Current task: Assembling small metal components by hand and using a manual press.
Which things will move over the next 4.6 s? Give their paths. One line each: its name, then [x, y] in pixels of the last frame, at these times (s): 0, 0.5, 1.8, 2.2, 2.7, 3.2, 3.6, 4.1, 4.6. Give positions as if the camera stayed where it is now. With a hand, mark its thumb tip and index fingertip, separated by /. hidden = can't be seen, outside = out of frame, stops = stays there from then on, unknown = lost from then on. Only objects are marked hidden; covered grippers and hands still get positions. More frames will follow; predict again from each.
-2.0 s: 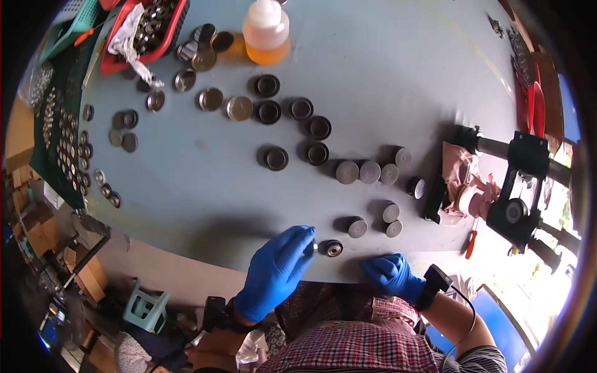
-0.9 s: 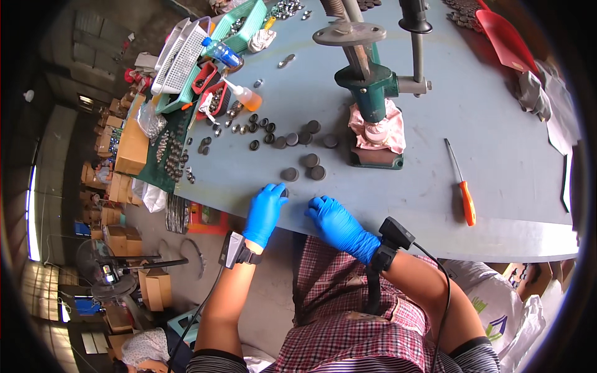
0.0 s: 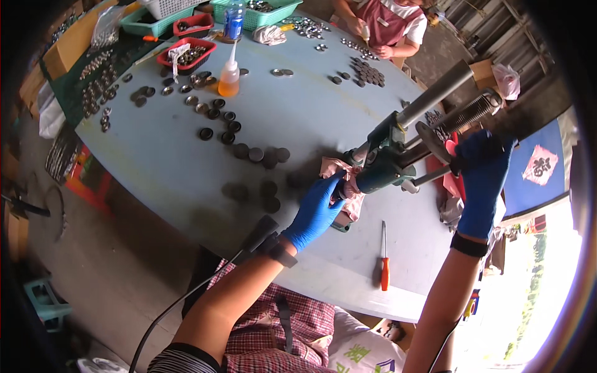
press lever with black grip: [471, 160] [463, 193] [465, 186] [465, 193] [457, 202] [466, 180] [477, 161] stops
dark round metal cap: [295, 180] [295, 180] [295, 180] [295, 180] [297, 176] [335, 185] [337, 190] [337, 188] [333, 182]
left hand: [344, 197]/[343, 173] [336, 197]/[335, 171] [354, 195]/[349, 180] [354, 194]/[348, 183] [300, 191]/[300, 171] [336, 192]/[336, 178] [335, 194]/[339, 184] [331, 192]/[336, 182] [335, 189]/[336, 178]
right hand: [510, 138]/[486, 143] [512, 187]/[492, 198] [512, 172]/[492, 174] [513, 189]/[493, 193] [509, 216]/[485, 221] [510, 169]/[492, 177] [500, 133]/[495, 155] [503, 137]/[494, 159] [499, 131]/[493, 151]

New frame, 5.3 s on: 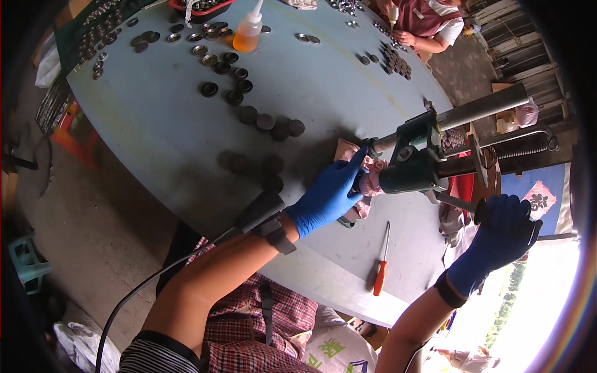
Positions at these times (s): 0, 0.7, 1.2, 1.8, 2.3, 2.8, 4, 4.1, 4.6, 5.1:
press lever with black grip: [494, 214] [478, 241] [507, 183] [504, 215] [478, 239] [507, 187] [508, 189] [507, 188] [475, 241] [498, 208]
dark round metal cap: [273, 164] [326, 176] [362, 185] [367, 187] hidden hidden hidden hidden hidden hidden
dark round metal cap: [296, 128] [296, 128] [296, 128] [296, 128] [300, 127] [367, 182] hidden hidden hidden hidden
dark round metal cap: [279, 132] [279, 132] [279, 132] [279, 132] [279, 132] [279, 132] [367, 184] [369, 185] hidden hidden
dark round metal cap: [265, 121] [265, 121] [265, 121] [265, 121] [265, 121] [265, 121] [265, 121] [265, 121] [272, 122] [315, 146]
left hand: [364, 194]/[364, 149] [302, 177]/[309, 155] [367, 191]/[373, 167] [370, 195]/[371, 159] [298, 143]/[304, 125] [366, 190]/[370, 158] [364, 187]/[372, 161] [366, 190]/[374, 158] [276, 140]/[277, 114] [311, 159]/[313, 145]
right hand: [534, 217]/[518, 217] [514, 275]/[492, 266] [530, 161]/[523, 181] [531, 210]/[523, 215] [515, 269]/[493, 266] [533, 169]/[522, 187] [536, 173]/[522, 188] [535, 167]/[522, 181] [513, 274]/[491, 265] [535, 199]/[519, 209]

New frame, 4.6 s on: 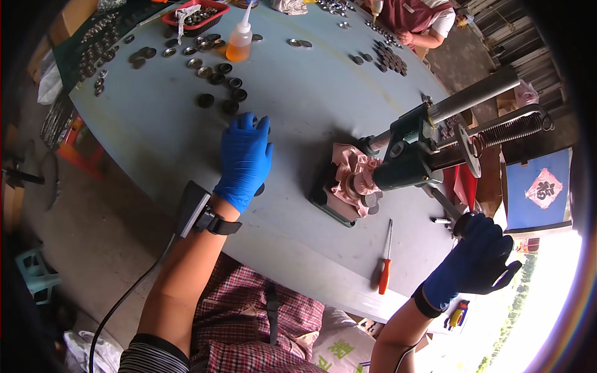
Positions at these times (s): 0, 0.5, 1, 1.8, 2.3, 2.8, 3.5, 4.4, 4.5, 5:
press lever with black grip: [474, 230] [496, 195] [504, 172] [479, 222] [494, 200] [501, 187] [471, 230] [476, 219] [475, 221] [482, 212]
dark round metal cap: [233, 172] [233, 172] [233, 172] [233, 172] [233, 172] [233, 172] [233, 172] [233, 172] [233, 172] [307, 169]
dark round metal cap: [258, 188] [258, 188] [258, 188] [253, 189] [337, 173] [349, 180] hidden hidden [347, 276] [347, 276]
dark round metal cap: [261, 128] [305, 148] [359, 181] hidden hidden hidden hidden hidden hidden hidden
left hand: [269, 145]/[267, 119] [304, 161]/[304, 147] [362, 190]/[365, 161] [252, 203]/[263, 177] [333, 180]/[343, 159] [359, 189]/[366, 153] [324, 199]/[336, 177] [342, 281]/[354, 269] [333, 274]/[349, 251] [305, 180]/[313, 163]
right hand: [516, 262]/[492, 254] [534, 182]/[518, 195] [527, 150]/[519, 163] [522, 246]/[498, 242] [533, 192]/[513, 202] [534, 172]/[516, 188] [515, 258]/[488, 252] [524, 236]/[494, 242] [521, 240]/[493, 244] [533, 219]/[508, 224]

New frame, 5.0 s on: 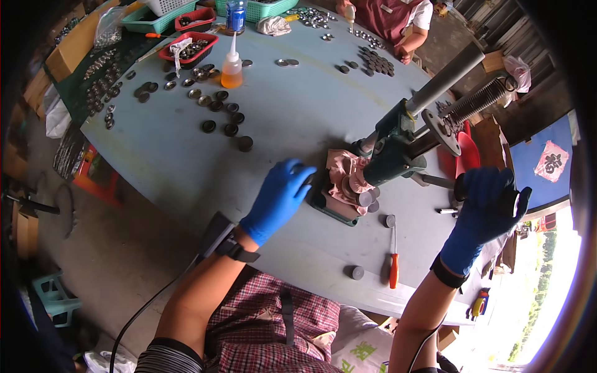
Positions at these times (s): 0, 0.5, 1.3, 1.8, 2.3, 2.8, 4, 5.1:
press lever with black grip: [474, 190] [487, 157] [462, 206] [487, 161] [461, 205] [467, 206] [466, 116] [466, 116]
dark round metal cap: [304, 175] [352, 184] hidden hidden hidden hidden [376, 252] [407, 189]
dark round metal cap: [244, 144] [244, 144] [298, 162] [351, 183] hidden hidden [373, 201] [373, 201]
left hand: [306, 187]/[311, 171] [360, 192]/[355, 160] [301, 170]/[301, 154] [361, 191]/[358, 157] [249, 134]/[235, 102] [249, 143]/[233, 111] [362, 263]/[377, 238] [371, 243]/[384, 226]
right hand: [528, 188]/[501, 197] [518, 132]/[505, 149] [515, 225]/[489, 228] [520, 135]/[506, 152] [513, 224]/[486, 227] [513, 221]/[487, 220] [380, 258]/[367, 239] [399, 188]/[402, 182]

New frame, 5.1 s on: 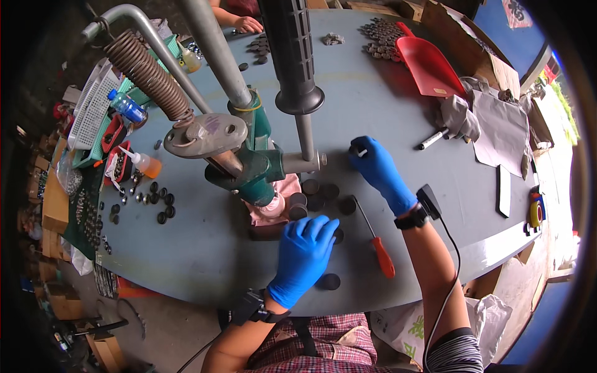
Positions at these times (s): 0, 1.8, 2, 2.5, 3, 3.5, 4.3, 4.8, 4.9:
dark round metal cap: [359, 150] [351, 116] stops
dark round metal cap: hidden hidden hidden hidden [305, 187] [336, 186] [337, 231] [348, 145] [348, 145]
dark round metal cap: hidden [337, 201] [352, 214] [348, 233] [348, 127] stops
left hand: [334, 241]/[336, 219] [332, 210]/[333, 189] [347, 226]/[347, 201] [341, 245]/[343, 219] [310, 241]/[307, 217] [326, 225]/[320, 197] [331, 237]/[328, 209] [319, 216]/[321, 205] [319, 217]/[324, 204]
right hand: [351, 155]/[352, 145] [343, 181]/[340, 173] [354, 211]/[347, 205] [361, 254]/[351, 247] [342, 160]/[329, 148] [341, 188]/[331, 180] [341, 223]/[334, 214] [340, 190]/[341, 176] [338, 215]/[340, 196]

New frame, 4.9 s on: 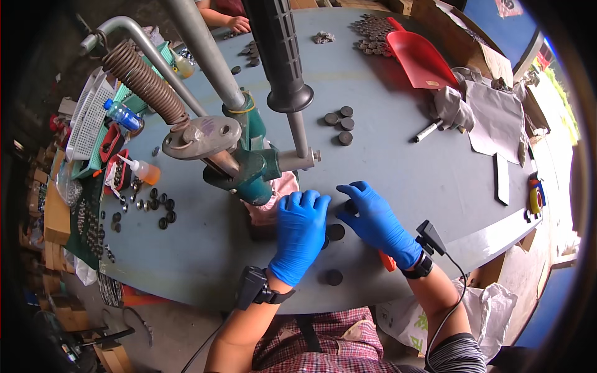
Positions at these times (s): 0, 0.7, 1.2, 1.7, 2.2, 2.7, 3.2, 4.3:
dark round metal cap: [350, 207] [352, 237] [342, 243] [364, 157] [357, 149] stops
dark round metal cap: [335, 232] [335, 232] [335, 232] [335, 232] [355, 239] [342, 247] [347, 136] [347, 136]
dark round metal cap: [323, 242] [323, 242] [323, 242] [323, 242] [323, 242] [323, 242] [323, 240] [347, 157]
left hand: [321, 213]/[325, 200] [339, 247]/[341, 218] [341, 256]/[336, 228] [340, 243]/[334, 213] [345, 250]/[346, 228] [336, 259]/[335, 235] [325, 249]/[320, 227] [313, 218]/[322, 198]
right hand: [340, 211]/[341, 192] [361, 230]/[340, 215] [373, 258]/[354, 256] [360, 165]/[361, 153] [360, 233]/[349, 228] [359, 270]/[349, 263] [358, 175]/[351, 160] [350, 178]/[349, 157]

